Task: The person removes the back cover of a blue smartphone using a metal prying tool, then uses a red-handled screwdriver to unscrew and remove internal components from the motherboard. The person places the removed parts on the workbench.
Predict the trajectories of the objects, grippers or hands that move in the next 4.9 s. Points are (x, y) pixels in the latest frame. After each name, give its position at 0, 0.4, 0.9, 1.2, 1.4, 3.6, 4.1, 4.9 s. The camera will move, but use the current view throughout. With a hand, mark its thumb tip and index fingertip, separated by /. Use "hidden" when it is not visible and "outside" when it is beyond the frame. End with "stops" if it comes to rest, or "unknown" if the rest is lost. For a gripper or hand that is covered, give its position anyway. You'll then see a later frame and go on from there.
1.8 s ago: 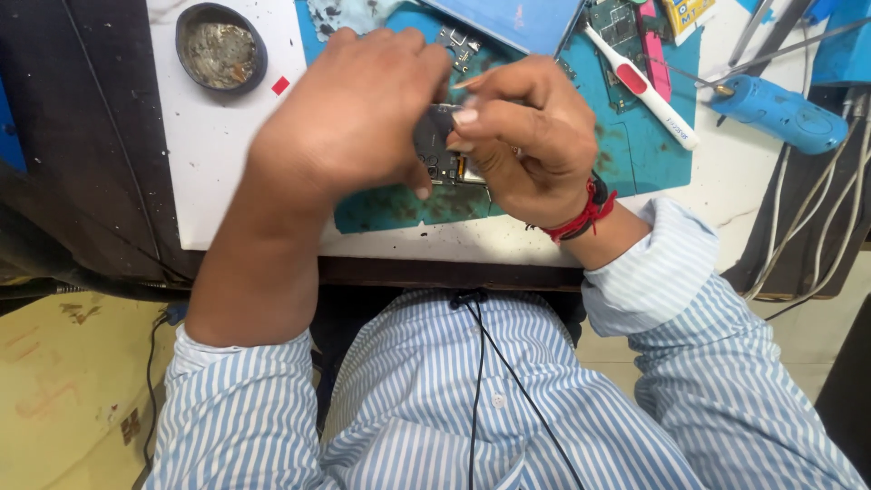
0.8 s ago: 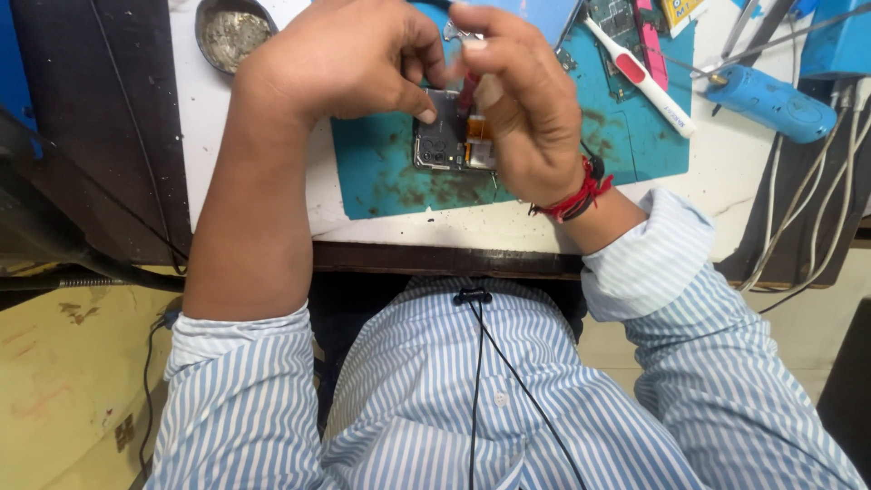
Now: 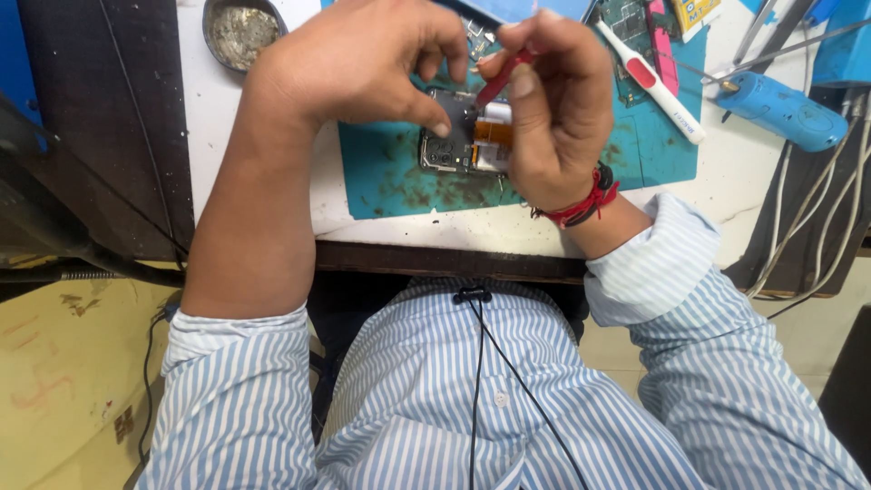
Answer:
red-handled precision screwdriver: (506, 71) (575, 37) (518, 74) (509, 84) (500, 83) (473, 62) hidden hidden
left hand: (439, 129)/(448, 70) (459, 132)/(457, 107) (462, 127)/(456, 109) (461, 124)/(454, 108) (458, 118)/(450, 105) unknown
right hand: (516, 74)/(537, 25) (593, 24)/outside (485, 103)/(496, 37) (480, 98)/(488, 40) (478, 91)/(482, 45) (477, 72)/(503, 28) (427, 79)/(417, 53) (427, 60)/(424, 22)

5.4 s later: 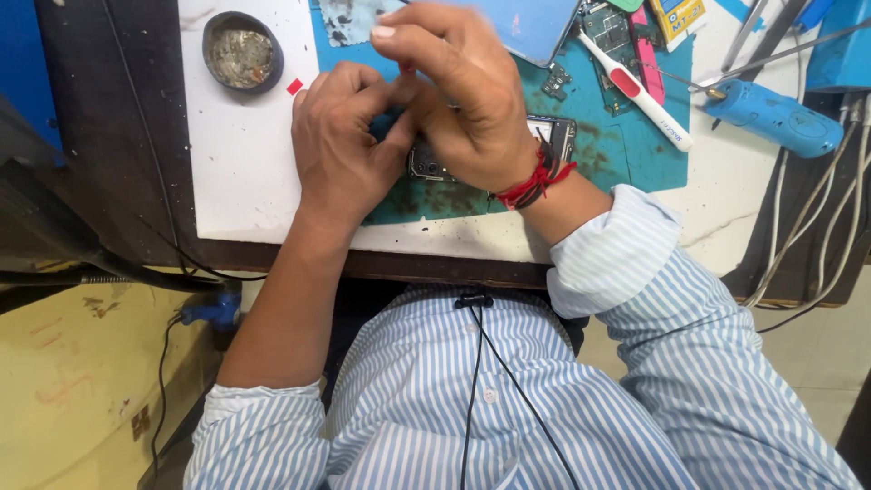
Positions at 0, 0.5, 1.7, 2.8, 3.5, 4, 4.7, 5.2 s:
opened black smartphone with exposed battery: (490, 147) (490, 147) (490, 147) (470, 140) (479, 139) stops
red-handled precision screwdriver: (406, 68) (402, 69) (502, 45) (458, 133) hidden hidden hidden hidden
left hand: (417, 115)/(404, 103) (417, 112)/(407, 94) (429, 10)/(420, 31) (459, 188)/(408, 79) (456, 178)/(411, 80) (453, 176)/(414, 80) (444, 174)/(415, 81) (442, 174)/(418, 81)
right hand: (409, 79)/(385, 38) (404, 70)/(379, 29) (546, 13)/outside (458, 131)/(463, 93) (440, 178)/(422, 179) (434, 167)/(428, 156) (435, 178)/(419, 163) (438, 164)/(417, 152)

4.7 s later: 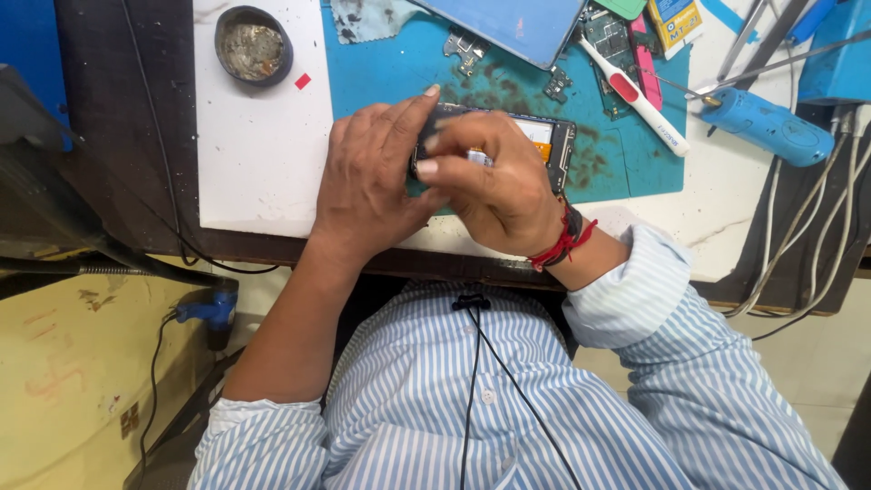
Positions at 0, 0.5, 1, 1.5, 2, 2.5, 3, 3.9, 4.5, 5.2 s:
red-handled precision screwdriver: hidden hidden hidden (485, 132) (491, 133) (565, 89) (539, 79) hidden hidden hidden
left hand: (454, 180)/(429, 87) (452, 179)/(432, 87) (460, 186)/(431, 87) (467, 200)/(435, 106) (457, 187)/(451, 171) (464, 172)/(452, 172) unknown
right hand: (447, 185)/(433, 171) (450, 171)/(431, 159) (464, 153)/(447, 131) (494, 133)/(511, 84) (508, 126)/(525, 82) (586, 87)/(632, 39) (542, 83)/(587, 34) (429, 140)/(438, 112) (420, 137)/(399, 126) (396, 144)/(382, 113)

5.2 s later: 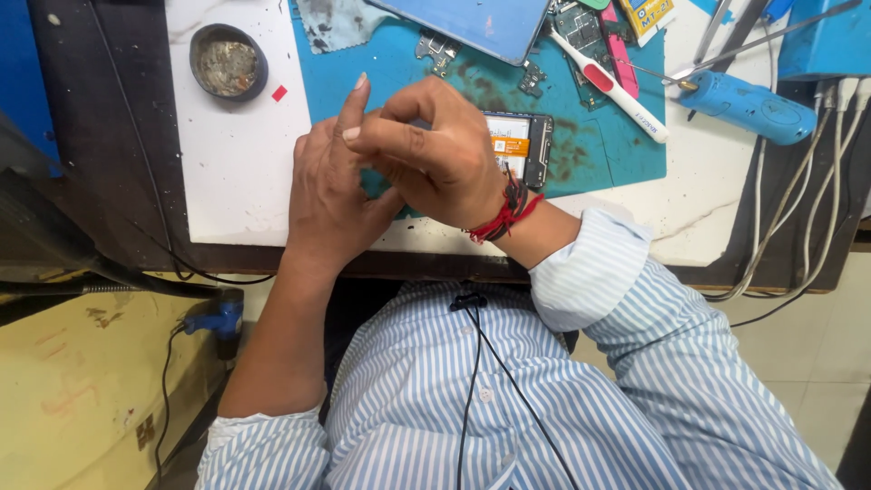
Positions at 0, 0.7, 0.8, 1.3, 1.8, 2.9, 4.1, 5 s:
left hand: (416, 181)/(362, 84) (411, 181)/(372, 104) (411, 176)/(369, 97) (416, 181)/(366, 92) (420, 181)/(362, 85) (416, 174)/(375, 93) (370, 135)/(371, 119) (375, 143)/(377, 121)
right hand: (373, 154)/(353, 126) (376, 149)/(345, 120) (374, 150)/(330, 129) (391, 139)/(346, 115) (388, 133)/(358, 104) (391, 135)/(352, 108) (403, 128)/(389, 92) (380, 175)/(355, 164)

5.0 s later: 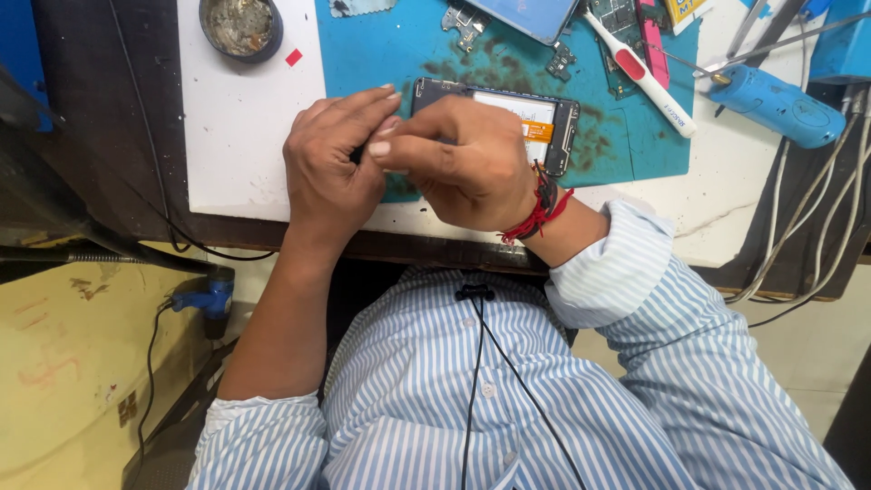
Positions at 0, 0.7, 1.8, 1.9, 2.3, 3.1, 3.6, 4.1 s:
red-handled precision screwdriver: hidden hidden hidden hidden (488, 66) (426, 108) (501, 59) (499, 60)
left hand: (394, 120)/(397, 97) (375, 144)/(372, 122) (406, 165)/(408, 151) (410, 168)/(404, 159) (416, 163)/(411, 137) (424, 165)/(407, 133) (417, 151)/(407, 141) (417, 150)/(407, 155)
right hand: (398, 153)/(377, 139) (403, 148)/(384, 121) (406, 145)/(371, 117) (409, 142)/(373, 116) (489, 71)/(518, 21) (427, 108)/(438, 67) (520, 46)/(546, 11) (521, 43)/(546, 11)

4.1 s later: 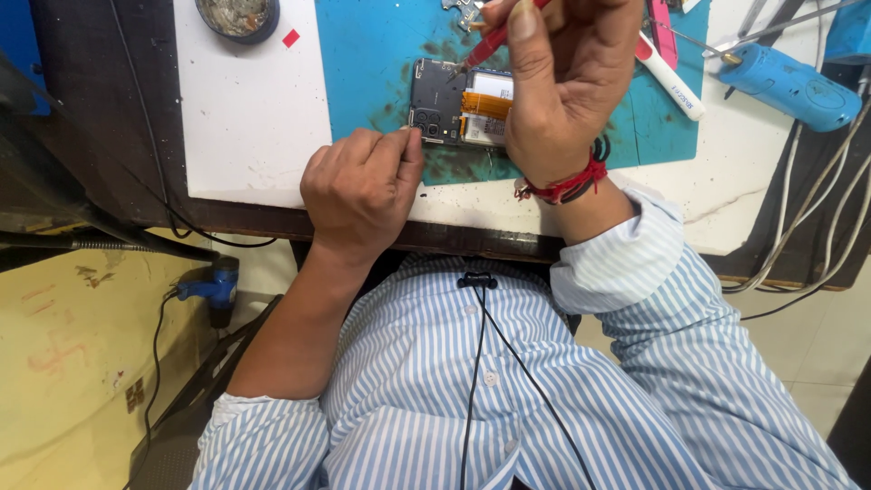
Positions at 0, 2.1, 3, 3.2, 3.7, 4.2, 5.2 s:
opened black smartphone with exposed battery: (493, 108) (493, 108) (528, 100) (523, 76) (380, 65) (403, 67) (426, 70)
red-handled precision screwdriver: (499, 35) hidden (558, 57) (582, 33) (480, 63) (572, 130) (564, 143)
right hand: (522, 16)/outside (570, 9)/outside (529, 100)/(531, 94) (536, 80)/(543, 63) (430, 122)/(438, 60) (479, 107)/(490, 75) (499, 100)/(494, 47)

